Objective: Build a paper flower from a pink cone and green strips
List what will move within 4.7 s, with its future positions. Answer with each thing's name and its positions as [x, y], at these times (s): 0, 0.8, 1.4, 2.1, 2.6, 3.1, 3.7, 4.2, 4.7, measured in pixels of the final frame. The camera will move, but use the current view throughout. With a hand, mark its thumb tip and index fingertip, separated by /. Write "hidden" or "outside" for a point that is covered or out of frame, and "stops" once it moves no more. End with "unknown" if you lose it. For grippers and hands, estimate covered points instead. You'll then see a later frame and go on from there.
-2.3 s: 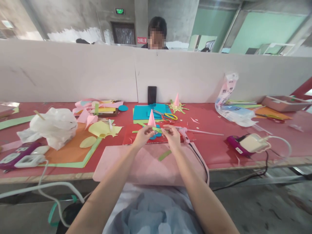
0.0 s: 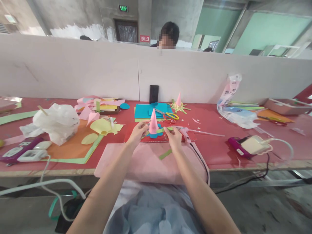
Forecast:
green paper strip: [160, 131] [161, 132] [155, 138] [155, 140] stops
left hand: [149, 125]/[150, 122] [158, 136]/[156, 140] [153, 139]/[153, 142] [152, 139]/[153, 140] [151, 138]/[152, 140] [150, 138]/[150, 141] [151, 139]/[151, 138] [152, 139]/[152, 136] [152, 139]/[152, 135]
right hand: [166, 127]/[166, 130] [167, 127]/[166, 128] [158, 131]/[158, 132] [157, 132]/[156, 133] [157, 132]/[158, 132] [157, 133]/[157, 133] [157, 135]/[155, 135] [157, 135]/[155, 135] [158, 133]/[157, 135]

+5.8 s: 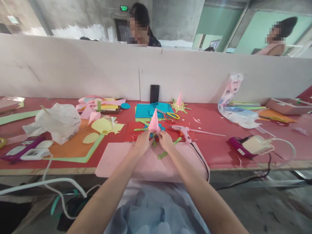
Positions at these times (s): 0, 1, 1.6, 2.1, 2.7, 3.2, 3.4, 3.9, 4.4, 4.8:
green paper strip: [155, 142] [154, 141] [154, 141] [154, 141] [154, 141] [154, 141] [154, 141] [154, 140] [150, 139] [149, 136]
left hand: [153, 139]/[153, 134] [153, 139]/[153, 135] [153, 139]/[153, 134] [153, 139]/[154, 134] [152, 139]/[154, 135] [153, 139]/[153, 136] [154, 139]/[154, 136] [148, 130]/[151, 130] [149, 132]/[150, 128] [150, 132]/[150, 126]
right hand: [158, 133]/[156, 137] [158, 133]/[156, 135] [158, 133]/[156, 135] [158, 133]/[156, 134] [158, 133]/[156, 134] [158, 133]/[156, 135] [158, 133]/[156, 135] [162, 132]/[161, 124] [161, 135]/[159, 124] [162, 135]/[159, 125]

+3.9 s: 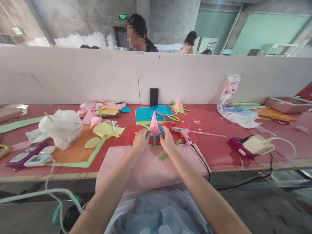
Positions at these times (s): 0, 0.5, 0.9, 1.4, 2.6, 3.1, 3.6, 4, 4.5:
green paper strip: [155, 142] [151, 141] [150, 139] [151, 138] [148, 141] [145, 140] [143, 138] stops
green paper strip: [164, 157] [164, 157] [164, 157] [164, 157] [164, 157] [164, 157] [164, 157] [164, 157] [167, 149]
left hand: [149, 133]/[151, 132] [149, 134]/[151, 131] [151, 135]/[150, 128] [150, 139]/[150, 129] [143, 135]/[144, 130] [145, 133]/[149, 129] [145, 131]/[148, 127] [166, 158]/[168, 146] [161, 153]/[168, 148]
right hand: [162, 134]/[162, 127] [161, 137]/[159, 126] [162, 137]/[159, 128] [172, 136]/[167, 130] [163, 140]/[157, 136] [160, 141]/[154, 137] [156, 141]/[152, 136] [173, 134]/[166, 131] [175, 134]/[171, 130]

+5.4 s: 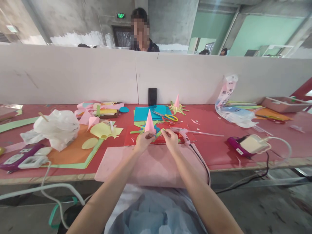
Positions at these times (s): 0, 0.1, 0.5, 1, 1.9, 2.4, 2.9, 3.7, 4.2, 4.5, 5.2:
green paper strip: [158, 135] [158, 135] [159, 134] [159, 134] [139, 131] [141, 132] [141, 130] [143, 129] [143, 129] [143, 129] [151, 129]
pink hot glue gun: [183, 133] [183, 133] [183, 133] [183, 133] [183, 132] [182, 131] [172, 127] [167, 129] [167, 129] [167, 129] [178, 130]
left hand: [156, 137]/[155, 135] [156, 137]/[155, 135] [154, 136]/[155, 134] [155, 137]/[155, 135] [143, 130]/[144, 130] [143, 132]/[144, 132] [143, 132]/[144, 132] [143, 134]/[145, 135] [143, 134]/[145, 135] [143, 134]/[145, 134] [149, 133]/[150, 133]
right hand: [163, 130]/[162, 134] [163, 130]/[162, 133] [164, 129]/[163, 131] [165, 129]/[164, 129] [184, 131]/[187, 132] [180, 135]/[186, 134] [169, 133]/[174, 129] [168, 134]/[171, 131] [169, 134]/[171, 130] [169, 134]/[171, 130] [173, 130]/[173, 130]

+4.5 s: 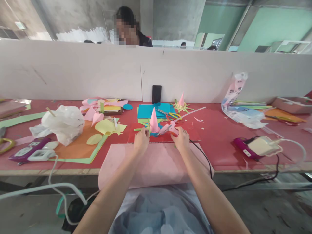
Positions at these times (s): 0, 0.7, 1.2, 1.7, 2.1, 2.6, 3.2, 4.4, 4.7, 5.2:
green paper strip: [148, 127] [156, 127] [161, 131] [157, 136] stops
pink hot glue gun: [171, 128] [183, 129] stops
left hand: [147, 132]/[149, 132] [153, 131]/[154, 131] [158, 134]/[159, 135] [155, 131]/[155, 132] [153, 132]/[154, 133] stops
right hand: [172, 133]/[175, 129] [177, 129]/[178, 129] [162, 137]/[161, 141] [159, 142]/[160, 146] [160, 139]/[161, 144] [158, 140]/[161, 145] [159, 141]/[161, 146] stops

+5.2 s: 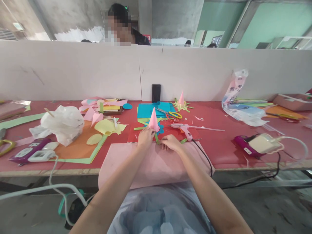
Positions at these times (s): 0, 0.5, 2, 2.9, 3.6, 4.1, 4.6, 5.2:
green paper strip: [183, 141] [183, 141] [183, 141] [183, 141] hidden hidden hidden [166, 125]
left hand: [154, 133]/[155, 133] [154, 131]/[155, 134] [153, 134]/[155, 135] [152, 116]/[151, 114] [158, 128]/[159, 124] [175, 151]/[177, 153] [169, 143]/[174, 143] [162, 133]/[162, 130]
right hand: [160, 142]/[160, 145] [160, 142]/[161, 146] [160, 138]/[163, 145] [166, 131]/[169, 139] [173, 129]/[171, 135] [180, 127]/[175, 131] [181, 127]/[176, 131] [167, 130]/[165, 132]

